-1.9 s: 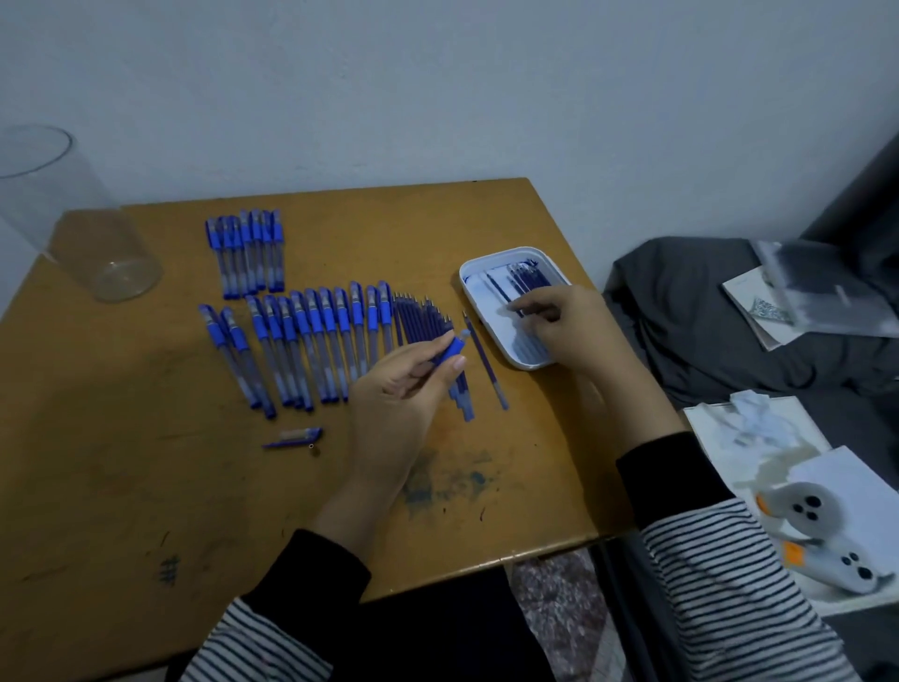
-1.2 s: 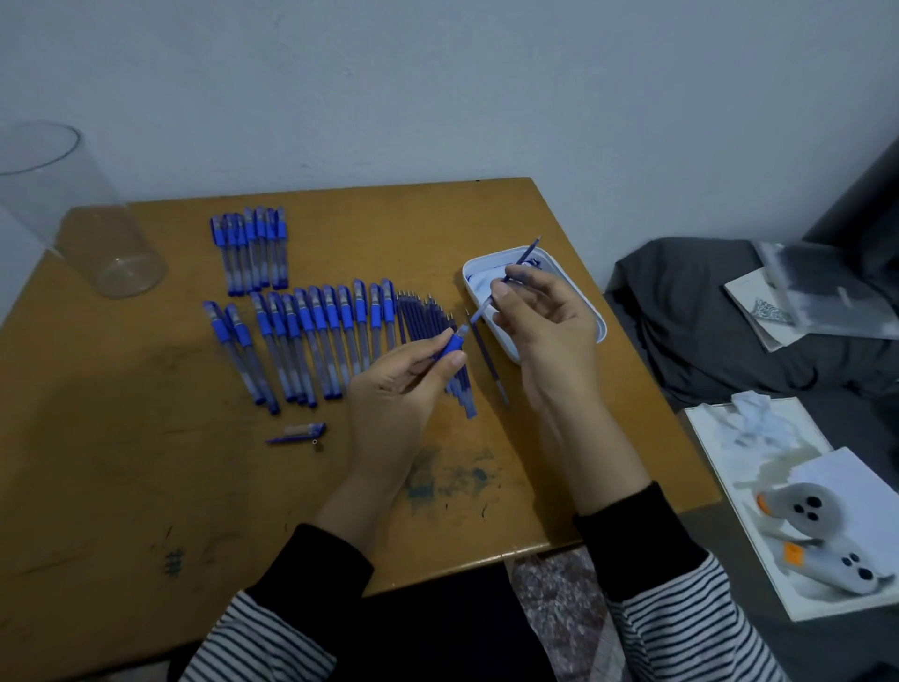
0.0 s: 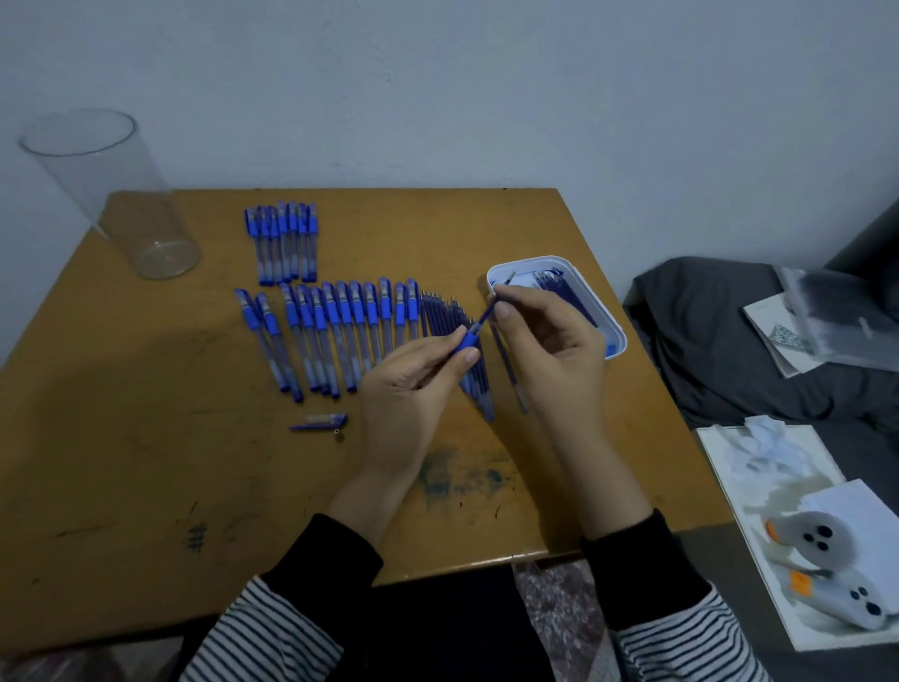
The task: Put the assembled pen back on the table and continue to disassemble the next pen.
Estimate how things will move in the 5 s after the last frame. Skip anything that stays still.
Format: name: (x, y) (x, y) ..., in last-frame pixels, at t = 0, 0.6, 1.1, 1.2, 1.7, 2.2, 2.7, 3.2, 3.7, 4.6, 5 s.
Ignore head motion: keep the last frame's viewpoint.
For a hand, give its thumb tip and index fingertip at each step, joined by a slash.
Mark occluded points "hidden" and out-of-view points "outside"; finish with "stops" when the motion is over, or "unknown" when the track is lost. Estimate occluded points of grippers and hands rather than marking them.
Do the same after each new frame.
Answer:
blue-grip pen: (449, 356) (342, 362) (252, 422) (250, 429) (255, 438) (251, 440) (261, 445) (259, 446) (264, 449) (264, 445) (249, 423)
blue ink refill: (486, 312) (378, 323) hidden hidden hidden hidden hidden hidden hidden hidden hidden
small silver pen tip cone: (340, 436) hidden hidden hidden (331, 434) (323, 400) (301, 422) (301, 420) (300, 429) (301, 423) (294, 387)
left hand: (471, 357)/(458, 320) (364, 359)/(349, 328) (273, 414)/(266, 385) (273, 424)/(268, 394) (276, 433)/(271, 401) (273, 435)/(266, 405) (283, 441)/(278, 413) (286, 441)/(279, 414) (288, 448)/(283, 418) (284, 444)/(278, 414) (256, 428)/(249, 404)
right hand: (504, 312)/(497, 291) (419, 342)/(393, 320) (348, 420)/(335, 404) (339, 430)/(332, 412) (329, 444)/(327, 424) (338, 408)/(335, 386) (303, 421)/(299, 417) (299, 424)/(293, 403) (307, 421)/(300, 417) (313, 421)/(300, 409) (333, 412)/(328, 388)

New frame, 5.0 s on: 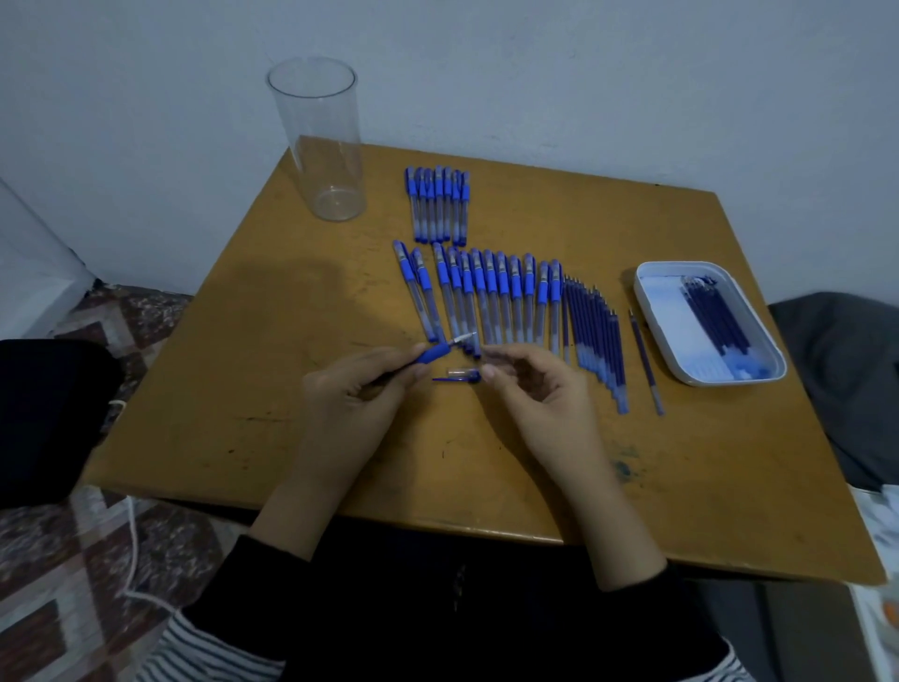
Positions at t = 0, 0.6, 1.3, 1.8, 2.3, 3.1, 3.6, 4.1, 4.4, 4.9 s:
blue-grip pen: (413, 363) (407, 363) (417, 368) (414, 365) (408, 329) (370, 249) (390, 270) (394, 278) (404, 276) (404, 276)
clear pen cap with blue clip: (461, 377) (453, 368) (489, 341) (467, 341) (458, 305) (376, 227) (391, 250) stops
left hand: (418, 369)/(416, 345) (415, 370)/(415, 343) (420, 373)/(423, 348) (419, 368)/(420, 351) (411, 347)/(418, 329) (358, 270)/(349, 239) (358, 270)/(349, 239) (359, 267)/(349, 236) (387, 252)/(381, 224) (411, 219)/(418, 203)
right hand: (484, 371)/(482, 348) (474, 373)/(471, 358) (519, 331)/(505, 316) (469, 344)/(479, 346) (461, 305)/(468, 305) (372, 222)/(371, 218) (384, 244)/(382, 236) (387, 250)/(382, 237) (429, 216)/(423, 205) (461, 218)/(460, 205)

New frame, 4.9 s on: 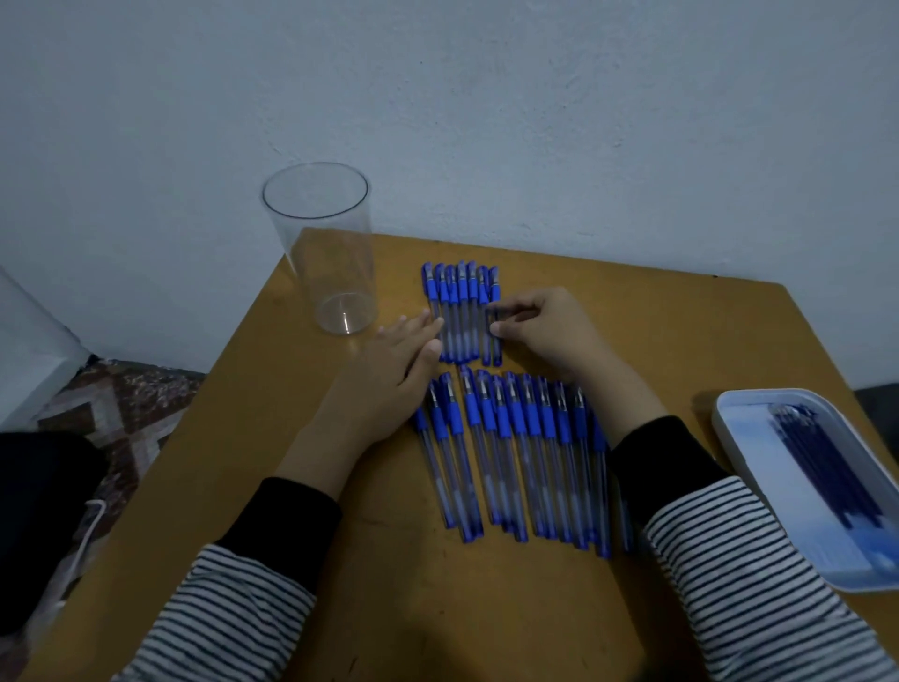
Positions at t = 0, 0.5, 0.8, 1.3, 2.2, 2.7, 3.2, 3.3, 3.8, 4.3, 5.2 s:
blue-grip pen: (496, 316) (510, 316) (511, 335) (483, 431) (489, 525) (481, 525) (484, 527) (483, 525) (465, 514) (450, 511) (469, 542)
clear pen cap with blue clip: (494, 278) (502, 283) (495, 291) (484, 365) (551, 531) (544, 528) (554, 524) (554, 521) (565, 542) (533, 568) hidden
small silver pen tip cone: hidden hidden hidden hidden hidden hidden hidden hidden (533, 549) (513, 540) (535, 588)
left hand: (433, 340)/(440, 313) (429, 344)/(439, 317) (432, 365)/(441, 327) (474, 436)/(476, 394) (508, 586)/(526, 553) (500, 575)/(515, 514) (500, 581)/(543, 528) (504, 580)/(532, 511) (489, 572)/(491, 516) (471, 564)/(473, 525) (486, 592)/(499, 560)
right hand: (491, 327)/(489, 310) (506, 331)/(505, 317) (525, 359)/(515, 331) (502, 503)/(502, 454) (552, 546)/(570, 552) (551, 546)/(569, 548) (562, 536)/(577, 530) (560, 535)/(574, 529) (593, 553)/(592, 538) (557, 574)/(559, 561) (549, 597)/(548, 570)

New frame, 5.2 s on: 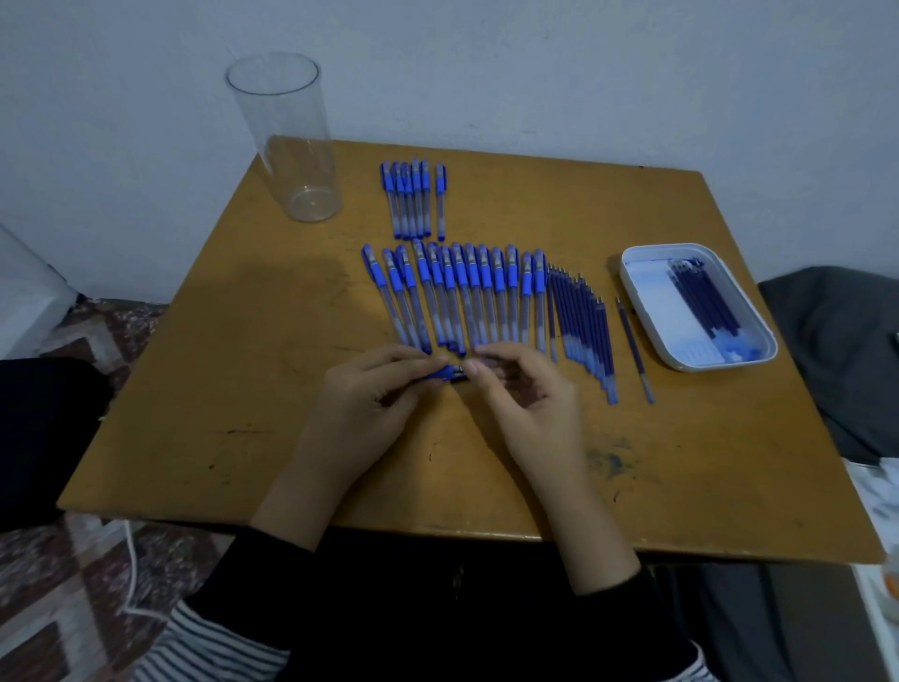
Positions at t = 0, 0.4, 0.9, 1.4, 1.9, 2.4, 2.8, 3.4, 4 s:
small silver pen tip cone: (464, 368) (470, 368) (464, 371) (474, 373) (469, 377) (469, 373) (501, 357) (477, 387) hidden
right hand: (471, 368)/(472, 352) (469, 379)/(470, 355) (473, 368)/(471, 368) (467, 382)/(466, 361) (467, 380)/(462, 372) (467, 374)/(469, 371) (504, 360)/(502, 352) (477, 394)/(472, 382) (479, 393)/(472, 370)

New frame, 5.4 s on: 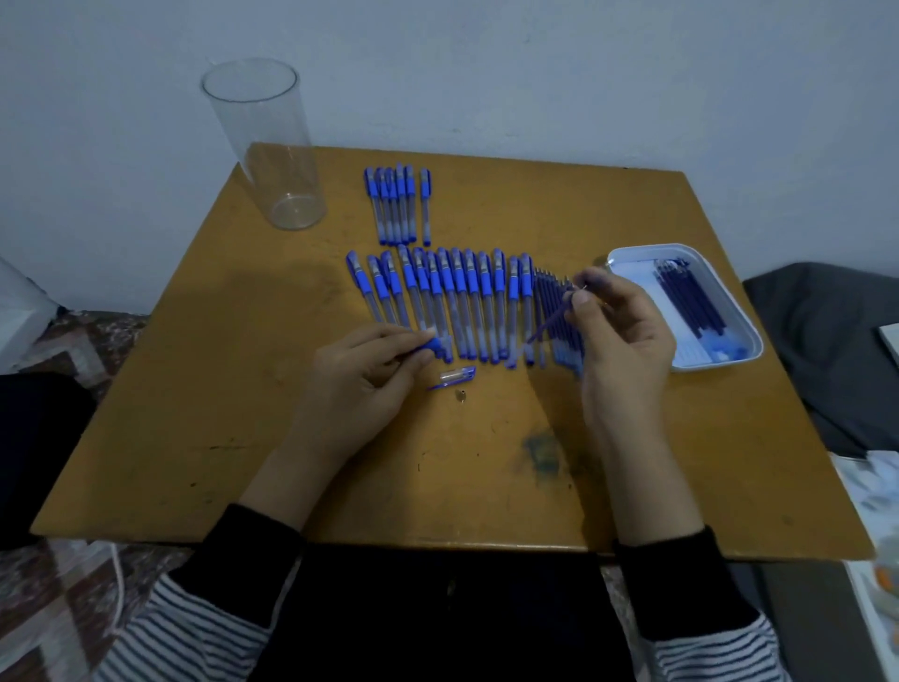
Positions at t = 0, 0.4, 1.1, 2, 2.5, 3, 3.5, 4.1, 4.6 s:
blue-grip pen: (416, 350) (428, 291) (423, 291) (572, 332) (590, 346) stops
blue ink refill: hidden hidden hidden hidden (661, 304) (661, 299) (677, 288) (672, 283) (673, 290)
left hand: (422, 350)/(424, 324) (431, 294)/(435, 270) (426, 293)/(428, 269) (590, 333)/(581, 302) (608, 346)/(605, 311) (604, 346)/(600, 312) stops
right hand: (580, 298)/(583, 274) (557, 280)/(545, 265) (540, 279)/(535, 274) (706, 321)/(691, 302) (687, 330)/(678, 313) (683, 318)/(659, 305) (672, 293)/(679, 272) (664, 290)/(676, 274) (656, 308)/(688, 275)

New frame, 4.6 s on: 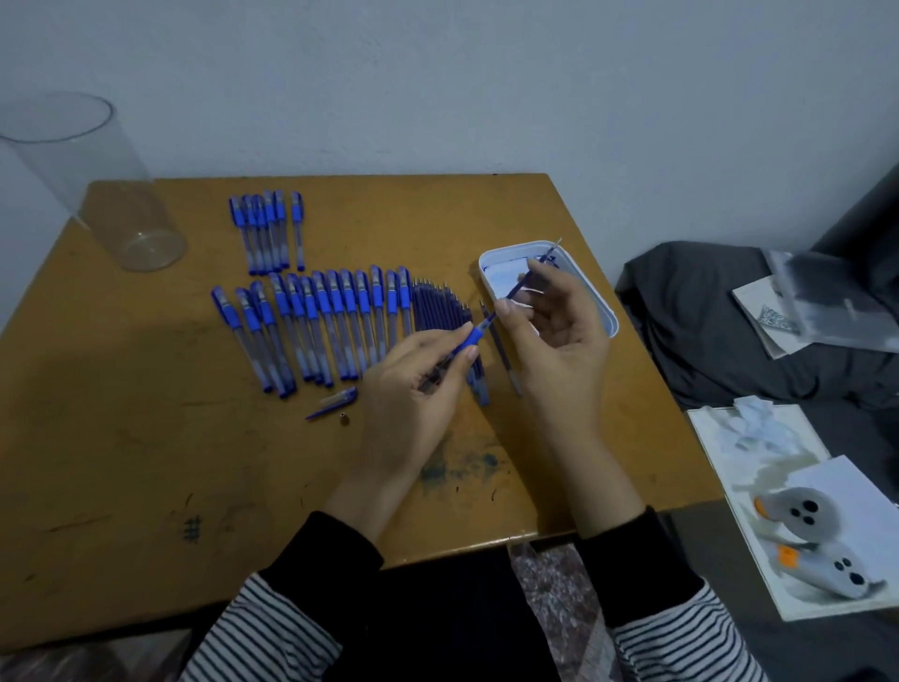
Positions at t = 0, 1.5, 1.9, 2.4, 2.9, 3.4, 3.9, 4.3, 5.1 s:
blue-grip pen: (455, 352) (260, 424) (261, 432) (260, 431) (264, 435) (269, 439) (275, 439) (276, 440) (260, 427)
blue ink refill: (517, 287) (308, 388) (309, 397) (303, 401) hidden hidden hidden hidden hidden
small silver pen tip cone: (346, 419) hidden (339, 414) (324, 389) (315, 404) (315, 413) (318, 417) (318, 418) (309, 393)
left hand: (468, 350)/(460, 318) (273, 418)/(268, 389) (271, 429)/(271, 400) (266, 426)/(267, 399) (275, 432)/(275, 405) (283, 436)/(280, 409) (286, 441)/(284, 412) (286, 442)/(284, 413) (268, 425)/(266, 399)
right hand: (505, 305)/(526, 271) (341, 423)/(339, 400) (339, 421)/(336, 407) (329, 396)/(323, 376) (307, 415)/(297, 397) (314, 408)/(308, 403) (315, 415)/(306, 412) (318, 416)/(311, 410) (345, 402)/(344, 379)

